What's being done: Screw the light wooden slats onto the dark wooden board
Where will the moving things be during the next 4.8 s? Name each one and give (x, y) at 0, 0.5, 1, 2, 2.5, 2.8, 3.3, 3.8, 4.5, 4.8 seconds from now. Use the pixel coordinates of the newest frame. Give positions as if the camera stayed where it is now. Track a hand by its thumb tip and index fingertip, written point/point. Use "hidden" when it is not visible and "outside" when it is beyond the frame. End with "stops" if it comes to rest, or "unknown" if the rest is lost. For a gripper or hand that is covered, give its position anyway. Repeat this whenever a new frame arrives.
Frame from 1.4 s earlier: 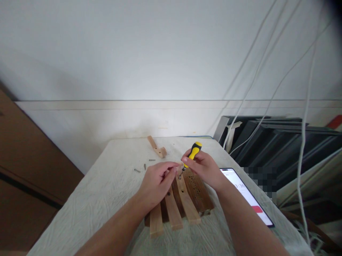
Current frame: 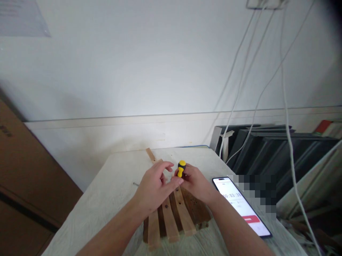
left hand: (180, 178)/(175, 169) (182, 167)/(177, 169) (180, 164)/(177, 165) (179, 164)/(172, 167) (176, 166)/(171, 171) (177, 163)/(173, 168) (177, 162)/(174, 165) (176, 163)/(175, 165) (179, 165)/(176, 166) (180, 164)/(177, 171)
right hand: (175, 179)/(175, 180) (172, 180)/(172, 177) (172, 178)/(177, 176) (175, 178)/(177, 172) (174, 178)/(176, 172) (173, 178)/(177, 172) (174, 178)/(177, 171) (173, 178)/(174, 175) (176, 176)/(177, 172) (176, 177)/(174, 173)

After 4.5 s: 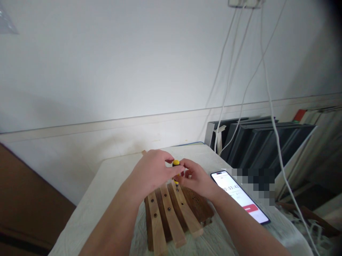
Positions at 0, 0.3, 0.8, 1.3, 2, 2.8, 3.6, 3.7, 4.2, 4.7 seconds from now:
left hand: (179, 166)/(175, 167) (179, 165)/(177, 172) (177, 164)/(173, 167) (180, 166)/(173, 174) (176, 167)/(172, 173) (179, 166)/(176, 166) stops

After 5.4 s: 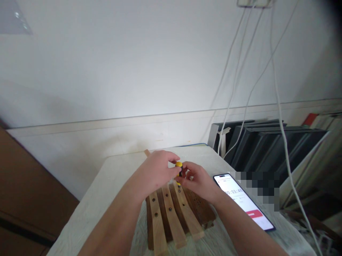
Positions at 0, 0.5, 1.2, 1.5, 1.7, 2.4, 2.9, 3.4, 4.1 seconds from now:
left hand: (181, 167)/(181, 165) (176, 165)/(178, 167) (178, 167)/(175, 171) (179, 166)/(175, 170) (176, 165)/(174, 170) (178, 169)/(177, 172) (180, 168)/(175, 172) (177, 166)/(177, 170) (182, 168)/(181, 170)

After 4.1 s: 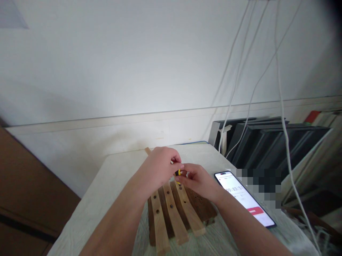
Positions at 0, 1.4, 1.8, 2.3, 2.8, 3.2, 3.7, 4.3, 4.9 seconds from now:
yellow and black screwdriver: (178, 172) (180, 171) (181, 170) (178, 172) (179, 171) (189, 163) (189, 167) (187, 168) (190, 166)
left hand: (183, 166)/(182, 168) (183, 166)/(178, 169) (182, 165)/(179, 170) (178, 167)/(177, 169) (182, 169)/(187, 170) (171, 153)/(173, 155) (148, 171)/(149, 169) (152, 173)/(151, 170) (179, 186)/(182, 190)
right hand: (176, 179)/(174, 176) (176, 180)/(181, 176) (177, 178)/(178, 175) (178, 176)/(179, 176) (176, 178)/(179, 174) (187, 164)/(187, 167) (186, 169)/(190, 174) (184, 168)/(187, 173) (187, 165)/(189, 170)

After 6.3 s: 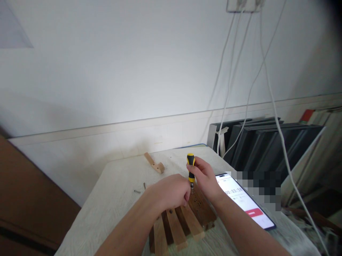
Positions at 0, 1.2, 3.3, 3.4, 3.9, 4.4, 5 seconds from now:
yellow and black screwdriver: (191, 168) (187, 182) (189, 185) (188, 187) (189, 186) (186, 189) (184, 189)
left hand: (184, 205)/(188, 205) (183, 203)/(184, 204) (182, 205)/(183, 205) (182, 206)/(182, 205) (163, 190)/(160, 198) (163, 185)/(159, 192) (194, 181)/(182, 182)
right hand: (187, 166)/(191, 169) (184, 189)/(181, 186) (187, 197)/(185, 191) (188, 198)/(184, 192) (188, 197)/(186, 192) (185, 200)/(184, 196) (182, 200)/(183, 197)

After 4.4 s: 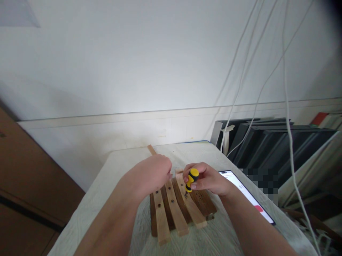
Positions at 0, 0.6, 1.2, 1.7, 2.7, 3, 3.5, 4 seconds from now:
left hand: (168, 176)/(164, 182) (200, 172)/(187, 174) (196, 170)/(186, 172) (199, 172)/(186, 174) (193, 173)/(183, 174) (190, 180)/(180, 180) (190, 172)/(178, 175) (193, 173)/(182, 175)
right hand: (190, 190)/(189, 187) (187, 190)/(187, 188) (186, 190)/(186, 187) (186, 191)/(187, 186) (186, 191)/(184, 181) (184, 189)/(185, 178) stops

